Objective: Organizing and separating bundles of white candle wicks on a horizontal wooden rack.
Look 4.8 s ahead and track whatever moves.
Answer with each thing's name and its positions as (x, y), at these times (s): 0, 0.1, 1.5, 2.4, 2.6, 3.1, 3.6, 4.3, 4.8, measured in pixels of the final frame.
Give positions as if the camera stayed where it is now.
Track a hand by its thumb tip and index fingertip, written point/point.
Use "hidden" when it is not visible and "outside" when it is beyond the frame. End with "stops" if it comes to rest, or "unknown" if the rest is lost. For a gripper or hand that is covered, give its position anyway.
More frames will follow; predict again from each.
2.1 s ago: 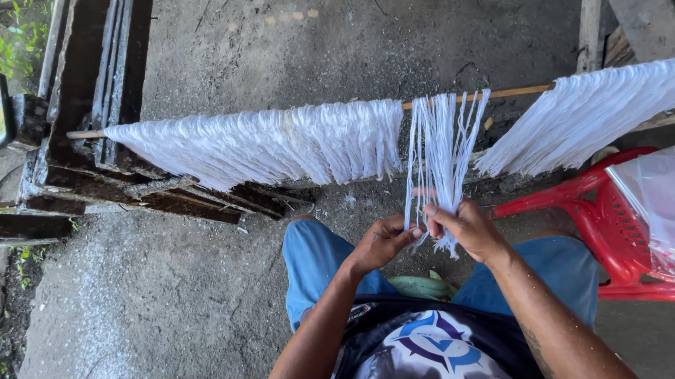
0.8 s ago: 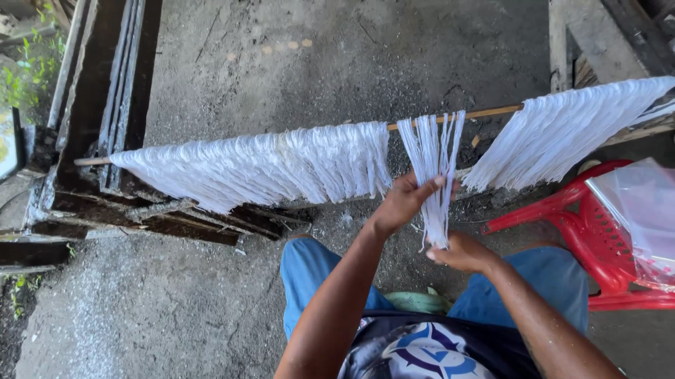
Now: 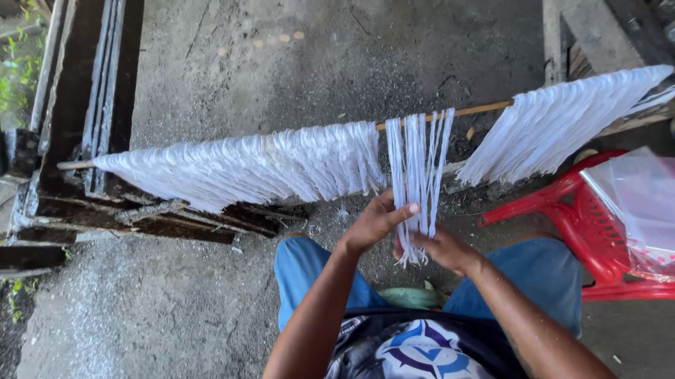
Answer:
small bundle of white candle wicks: (417, 181) (412, 180) (403, 174) (418, 154) (408, 162) (402, 168) (406, 172) (404, 171) (401, 165)
left hand: (424, 214)/(423, 202) (434, 208)/(432, 207) (414, 211)/(411, 205) (446, 167)/(440, 181) (420, 175)/(430, 175) (414, 188)/(423, 184) (430, 206)/(428, 205) (425, 224)/(417, 216) (413, 205)/(396, 194)
right hand: (401, 232)/(392, 231) (407, 239)/(400, 235) (459, 199)/(452, 199) (454, 196)/(450, 197) (479, 188)/(474, 189) (496, 185)/(492, 192) (446, 220)/(443, 219) (446, 222)/(441, 221) (442, 231)/(440, 220)

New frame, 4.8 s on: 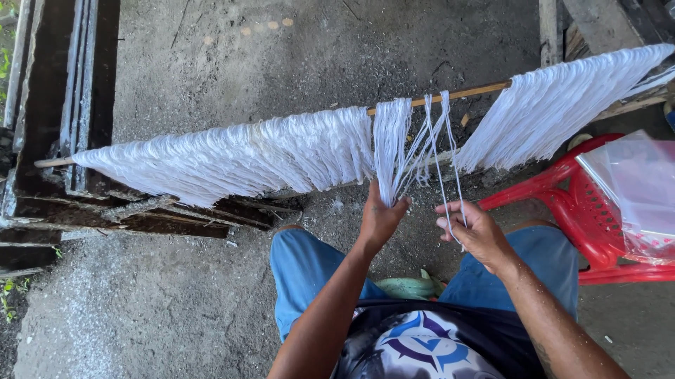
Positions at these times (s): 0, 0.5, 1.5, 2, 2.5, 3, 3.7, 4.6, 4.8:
small bundle of white candle wicks: (397, 154) (402, 145) (411, 156) (401, 159) (394, 160) (399, 161) (398, 165) (398, 157) (396, 157)
left hand: (409, 195)/(392, 184) (437, 183)/(410, 164) (451, 209)/(453, 210) (427, 213)/(426, 213) (407, 223)/(406, 222) (416, 229)/(414, 224) (421, 248)/(418, 240) (407, 205)/(400, 209) (402, 204)/(398, 209)
right hand: (438, 220)/(436, 210) (447, 231)/(451, 221) (460, 215)/(458, 212) (455, 220)/(454, 228) (471, 218)/(478, 209) (418, 233)/(414, 220) (415, 189)/(407, 177) (407, 197)/(407, 196) (411, 195)/(413, 194)

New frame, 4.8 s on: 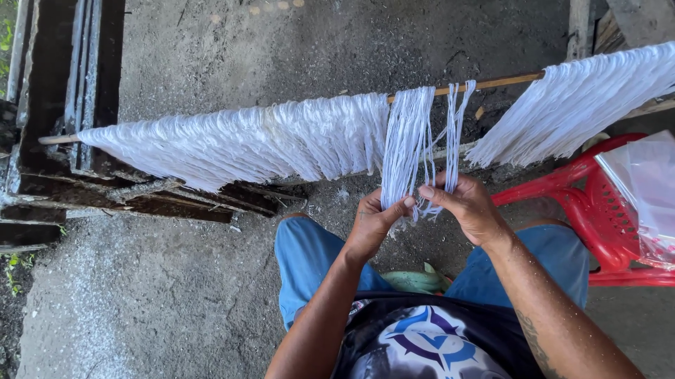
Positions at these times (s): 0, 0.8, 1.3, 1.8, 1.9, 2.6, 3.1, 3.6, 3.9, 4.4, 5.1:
left hand: (415, 200)/(410, 204) (402, 188)/(408, 192) (426, 198)/(423, 211) (393, 189)/(398, 190) (391, 188)/(395, 188) (405, 203)/(409, 206) (413, 197)/(411, 196) (374, 189)/(377, 190) (390, 192)/(387, 202) (400, 207)/(400, 212) (400, 201)/(400, 207)
right hand: (425, 191)/(427, 190) (451, 181)/(438, 183) (429, 181)/(421, 178) (435, 173)/(434, 172) (436, 180)/(436, 180) (450, 171)/(441, 172) (411, 183)/(411, 186) (454, 169)/(443, 177) (450, 161)/(439, 161) (424, 173)/(419, 175) (399, 188)/(399, 186)

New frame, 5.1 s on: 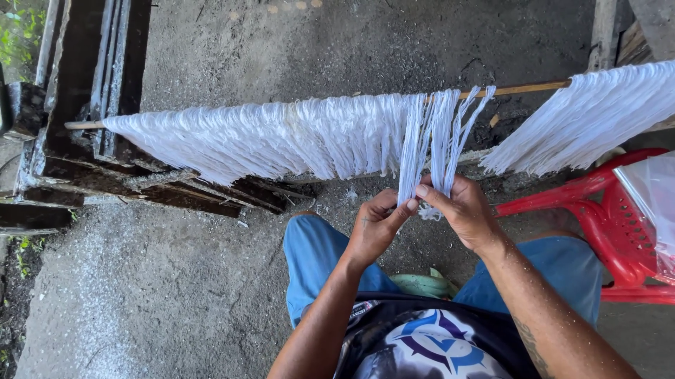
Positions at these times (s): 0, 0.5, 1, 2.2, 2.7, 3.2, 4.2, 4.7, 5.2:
small bundle of white candle wicks: (438, 149) (443, 153) (443, 152) (441, 163) (443, 164) (448, 162) (450, 162) (441, 156) (449, 153)
left hand: (415, 202)/(415, 208) (385, 183)/(385, 189) (436, 187)/(432, 181) (418, 210)/(418, 206) (431, 234)/(427, 230) (421, 213)/(419, 217) (423, 224)/(426, 229) (431, 243)/(428, 234) (418, 206)/(414, 212)
right hand: (416, 189)/(415, 187) (438, 192)/(440, 190) (427, 189)/(429, 191) (425, 212)/(421, 210) (431, 218)/(430, 219) (443, 215)/(445, 211) (452, 204)/(450, 207) (431, 198)/(422, 196) (432, 191)/(427, 190)

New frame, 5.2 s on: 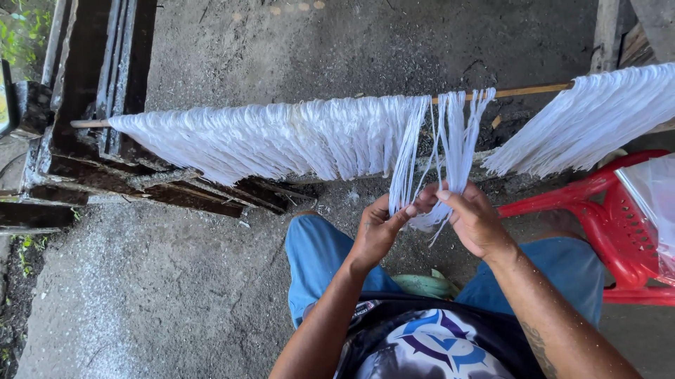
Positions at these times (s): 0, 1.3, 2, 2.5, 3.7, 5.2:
left hand: (420, 206)/(416, 212) (395, 213)/(394, 220) (419, 223)/(415, 241) (398, 192)/(402, 193) (414, 206)/(413, 201) (390, 211)/(392, 203)
right hand: (435, 191)/(429, 190) (451, 181)/(454, 185) (437, 182)/(430, 186) (441, 189)/(442, 194) (442, 198)/(440, 203) (431, 195)/(431, 192)

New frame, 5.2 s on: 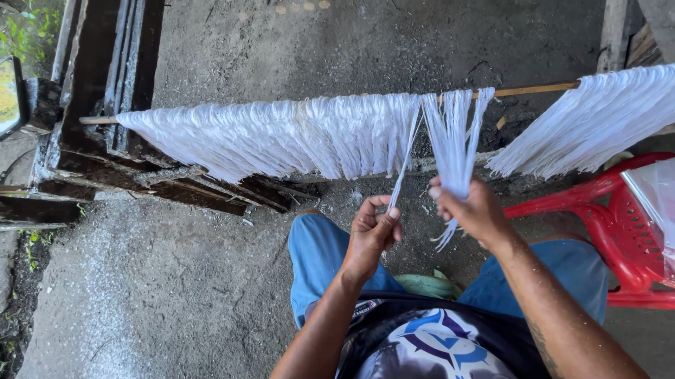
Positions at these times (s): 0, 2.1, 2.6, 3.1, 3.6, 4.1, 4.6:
green plastic stool: (426, 286) (426, 301) (413, 300) (400, 323) stops
small bundle of white candle wicks: hidden hidden hidden hidden (431, 120) (437, 122) (442, 111)
left hand: (395, 209)/(396, 201) (442, 298)/(422, 286) (439, 292)/(408, 288) (441, 226)/(433, 220) (422, 95)/(423, 84) (417, 95)/(414, 85) (413, 105)/(407, 87)

